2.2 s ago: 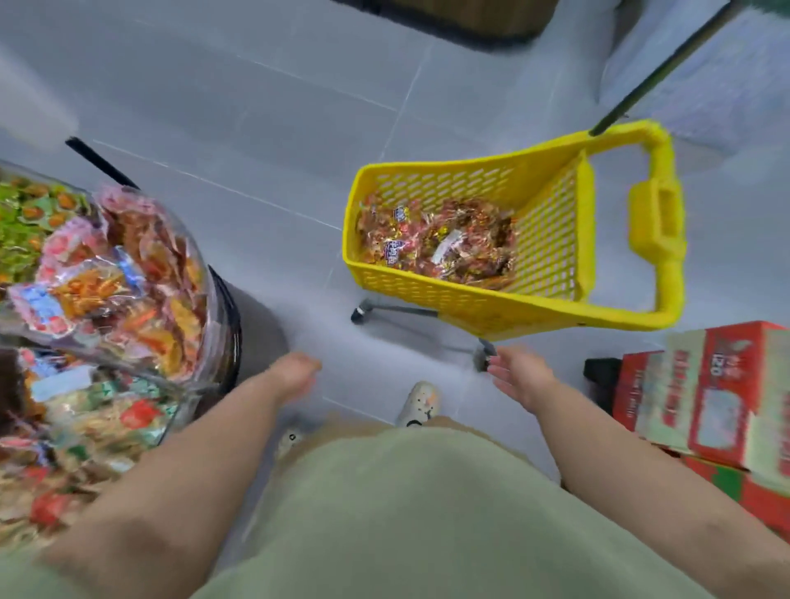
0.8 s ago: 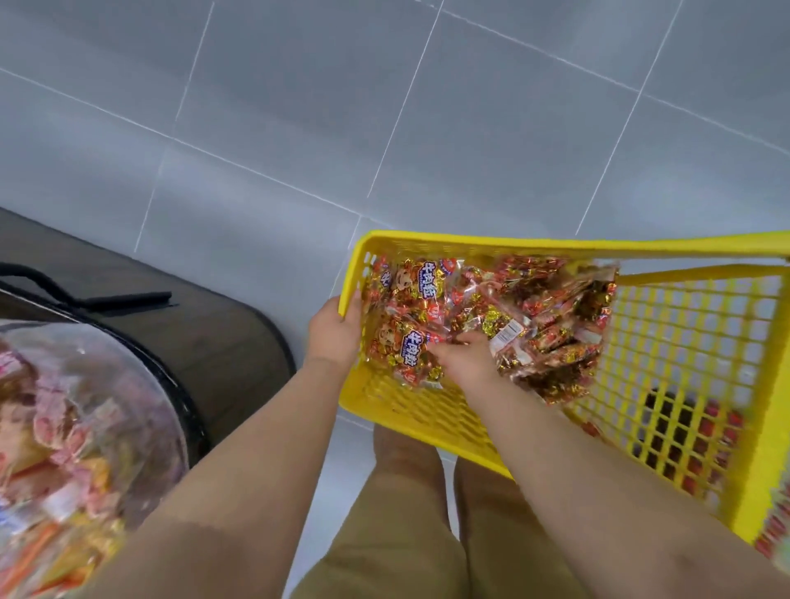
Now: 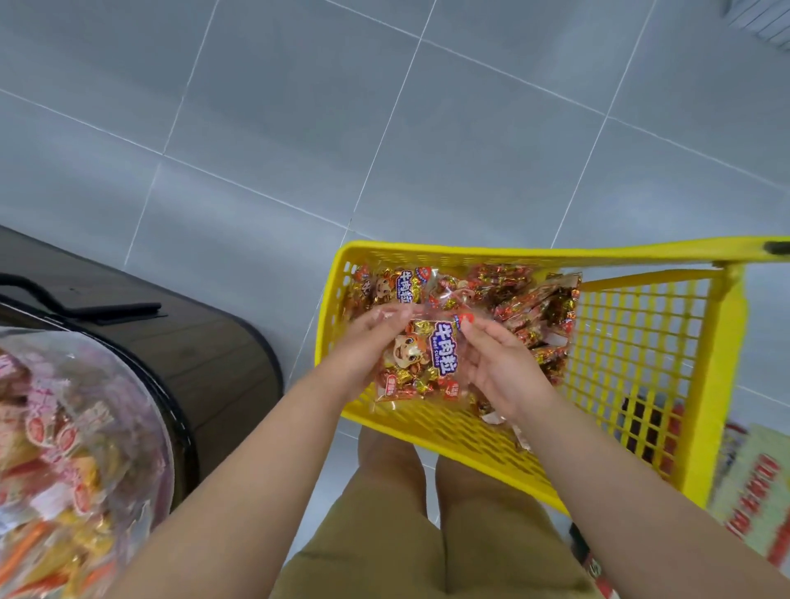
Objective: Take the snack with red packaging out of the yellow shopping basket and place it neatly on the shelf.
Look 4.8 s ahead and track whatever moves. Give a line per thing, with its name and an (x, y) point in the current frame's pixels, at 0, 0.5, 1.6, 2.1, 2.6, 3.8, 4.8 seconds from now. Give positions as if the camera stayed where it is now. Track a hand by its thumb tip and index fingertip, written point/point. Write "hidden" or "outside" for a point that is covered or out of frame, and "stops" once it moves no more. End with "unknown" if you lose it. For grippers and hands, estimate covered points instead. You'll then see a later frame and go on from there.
red beef snack packet: (422, 357) (382, 352) hidden hidden hidden hidden hidden
red beef snack packet: (463, 342) (461, 349) (401, 347) (365, 351) outside outside outside
red beef snack packet: hidden hidden (536, 306) (508, 354) (208, 598) outside outside
left hand: (418, 316)/(420, 311) (380, 343)/(374, 324) (406, 330)/(390, 316) (360, 340)/(352, 323) outside outside unknown
right hand: (460, 325)/(450, 325) (463, 330)/(476, 316) (530, 301)/(534, 299) (543, 322)/(525, 338) (246, 537)/(261, 397) outside outside

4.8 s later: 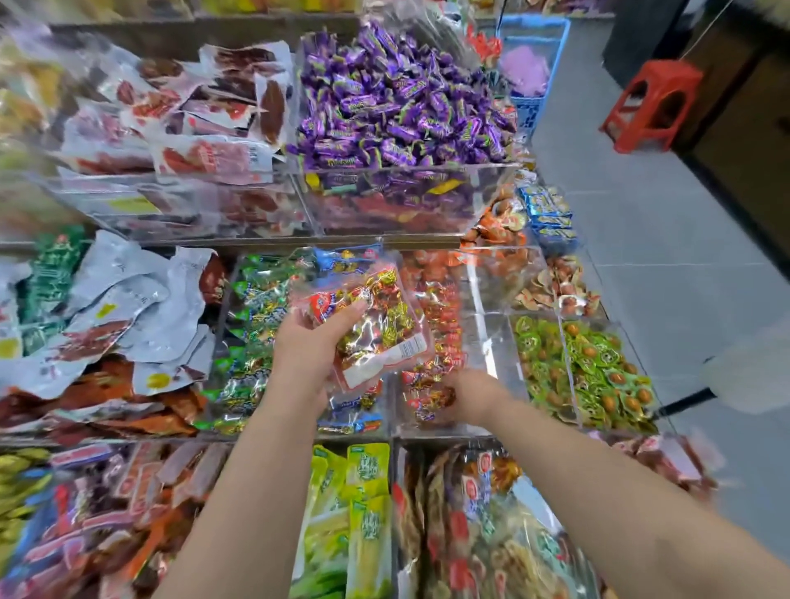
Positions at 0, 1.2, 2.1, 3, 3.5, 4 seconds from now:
red beef snack packet: hidden hidden hidden (385, 326) (371, 313) (375, 317)
red beef snack packet: (369, 324) (355, 309) (399, 326) (493, 303) (497, 349) (486, 325)
red beef snack packet: (431, 398) (435, 398) (441, 412) stops
left hand: (367, 301)/(342, 301) (349, 288)/(325, 286) (413, 303)/(379, 299) (379, 296)/(374, 294) (364, 289)/(359, 289) (369, 291)/(367, 291)
right hand: (436, 415)/(438, 392) (432, 410)/(457, 369) (484, 317)/(480, 312) (502, 337)/(496, 307) (488, 323)/(481, 321) (492, 315)/(486, 302)

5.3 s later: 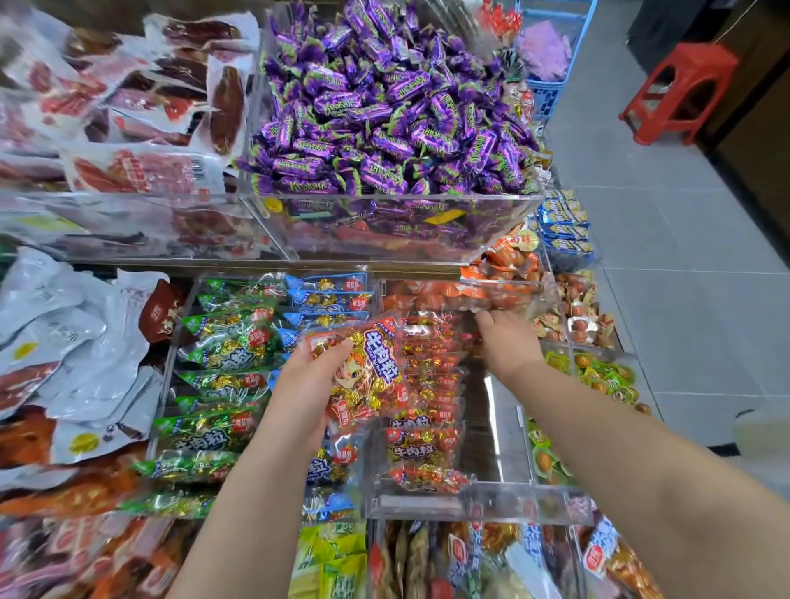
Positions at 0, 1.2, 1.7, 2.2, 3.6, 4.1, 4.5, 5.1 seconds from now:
red beef snack packet: (362, 371) (510, 332) (485, 350) (479, 350) (539, 478) hidden hidden hidden
left hand: (354, 332)/(328, 321) (399, 340)/(358, 296) (383, 364)/(347, 303) (377, 364)/(346, 305) outside outside outside outside
right hand: (493, 339)/(482, 317) (515, 331)/(515, 295) (504, 348)/(488, 318) (497, 355)/(483, 336) outside outside outside outside

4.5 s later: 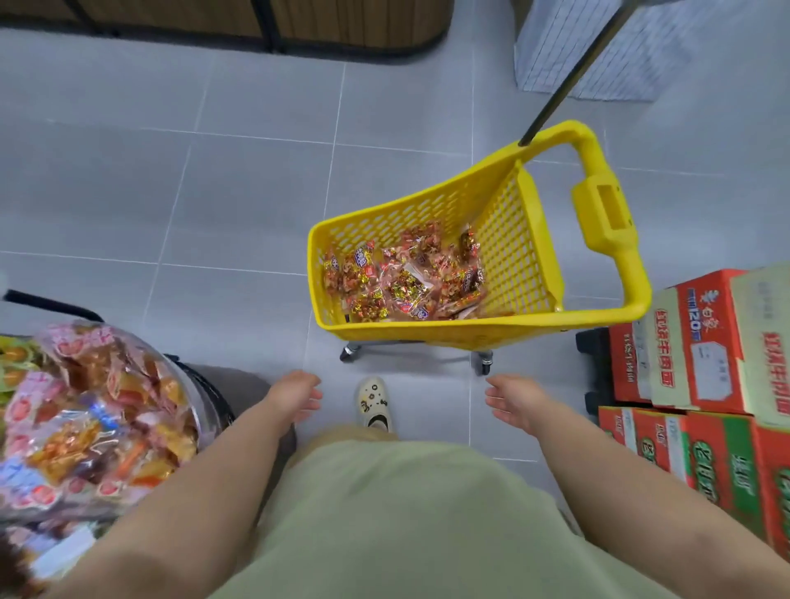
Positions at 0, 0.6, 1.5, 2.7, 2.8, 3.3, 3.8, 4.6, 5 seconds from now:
red beef snack packet: (410, 285) (410, 285) (410, 285) (407, 288) (411, 284) (380, 253) (384, 275) (325, 231) (175, 324)
red beef snack packet: hidden hidden hidden hidden hidden hidden (444, 266) (400, 191) (242, 241)
left hand: (318, 381)/(318, 385) (305, 251)/(304, 253) (315, 249)/(320, 258) (358, 267)/(351, 265) (358, 265)/(351, 265) (346, 246)/(378, 253) (377, 259)/(369, 262) (313, 219)/(309, 220) (146, 315)/(143, 316)
right hand: (488, 382)/(487, 384) (427, 235)/(424, 241) (360, 261)/(374, 259) (402, 285)/(420, 264) (405, 277)/(422, 262) (383, 246)/(372, 251) (447, 267)/(446, 251) (410, 184)/(405, 182) (257, 245)/(235, 226)

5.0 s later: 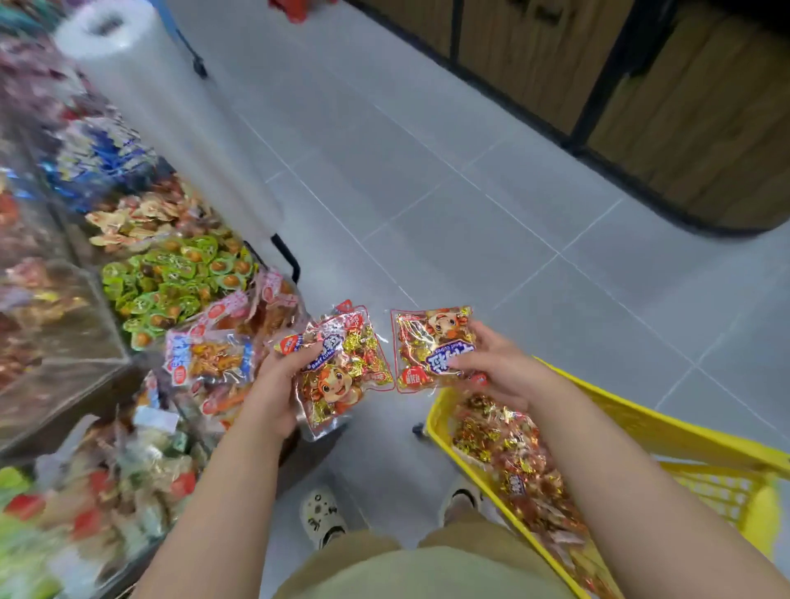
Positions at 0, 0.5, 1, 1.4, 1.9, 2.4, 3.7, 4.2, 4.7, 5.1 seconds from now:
red beef snack packet: (337, 364) outside outside outside outside outside outside outside outside outside
red beef snack packet: (433, 347) (105, 347) (36, 351) outside outside (19, 301) hidden outside hidden hidden
left hand: (327, 352)/(325, 340) outside outside outside outside outside outside outside outside outside
right hand: (441, 362)/(438, 328) (116, 352)/(124, 331) (11, 343)/(40, 349) outside outside (13, 295)/(15, 292) outside outside (3, 318)/(9, 312) (39, 341)/outside

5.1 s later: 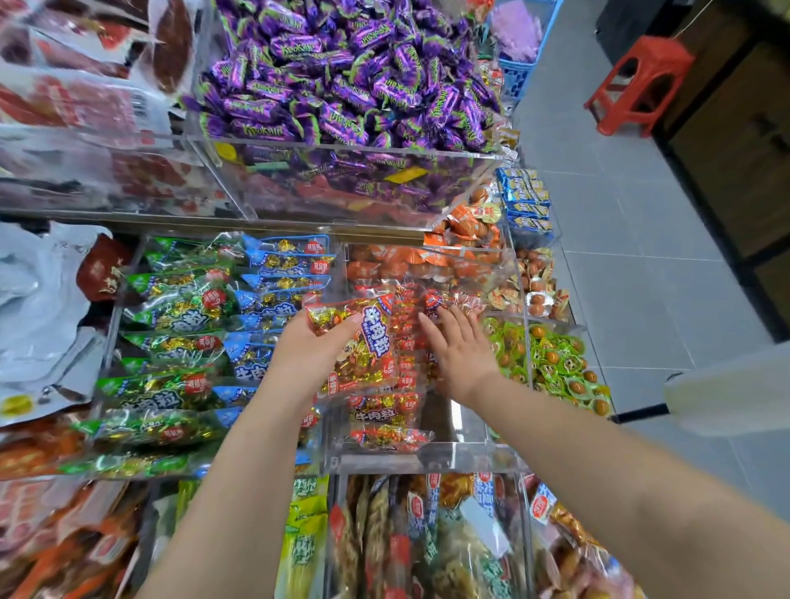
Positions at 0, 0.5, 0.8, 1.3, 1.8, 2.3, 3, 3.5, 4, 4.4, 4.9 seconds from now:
red beef snack packet: (355, 343) (358, 344) (353, 345) (386, 327) (466, 347) (451, 352) (446, 347) (448, 345) (449, 364) (449, 364) hidden
left hand: (362, 310)/(350, 311) (365, 308)/(350, 303) (359, 318)/(349, 311) (364, 305)/(371, 293) (361, 345)/(310, 282) (340, 342)/(299, 281) (338, 341)/(299, 281) (347, 337)/(333, 300) (481, 563)/(499, 568) outside outside
right hand: (438, 374)/(424, 308) (449, 345)/(441, 291) (462, 355)/(443, 301) (412, 317)/(416, 291) (475, 335)/(465, 314) (460, 377)/(439, 317) (466, 356)/(438, 306) (446, 389)/(438, 365) outside outside outside

